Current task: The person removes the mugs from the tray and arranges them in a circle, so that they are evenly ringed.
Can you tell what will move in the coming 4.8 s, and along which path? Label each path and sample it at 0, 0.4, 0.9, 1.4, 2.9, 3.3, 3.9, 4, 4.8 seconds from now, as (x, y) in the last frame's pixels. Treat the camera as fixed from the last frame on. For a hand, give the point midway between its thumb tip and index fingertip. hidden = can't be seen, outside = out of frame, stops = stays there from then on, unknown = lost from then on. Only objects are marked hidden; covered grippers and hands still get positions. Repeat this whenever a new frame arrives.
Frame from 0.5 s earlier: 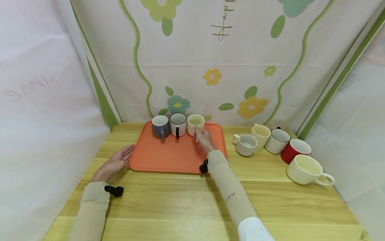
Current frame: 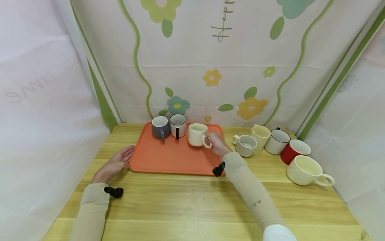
cream mug with loop handle: (198, 135) (213, 143) (252, 158) (279, 172) hidden hidden (289, 180) stops
right hand: (205, 134) (224, 145) (272, 166) (302, 187) unknown

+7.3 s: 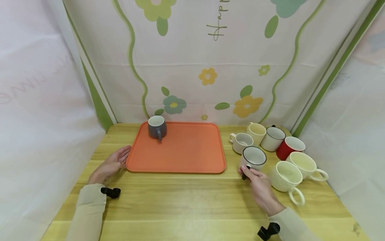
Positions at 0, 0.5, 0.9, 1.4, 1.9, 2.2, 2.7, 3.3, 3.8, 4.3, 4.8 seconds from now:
white mug with black rim and handle: (253, 161) (262, 166) stops
dark gray mug: (157, 127) (157, 127) (157, 127) (157, 127) (157, 127) (157, 127) (157, 127) (157, 127) (157, 127) (159, 141) (182, 143)
right hand: (241, 167) (252, 173) (253, 175) (252, 176) (259, 189) (248, 184) (188, 153) (162, 137) (156, 138) (155, 149) (178, 149)

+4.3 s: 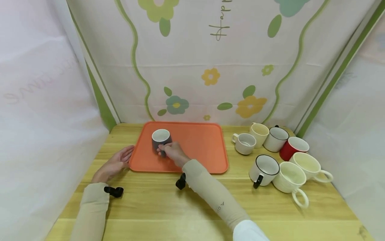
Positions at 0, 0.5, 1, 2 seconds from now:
dark gray mug: (162, 141) (184, 143) (226, 150) (243, 158)
right hand: (157, 149) (180, 149) (218, 155) (236, 162)

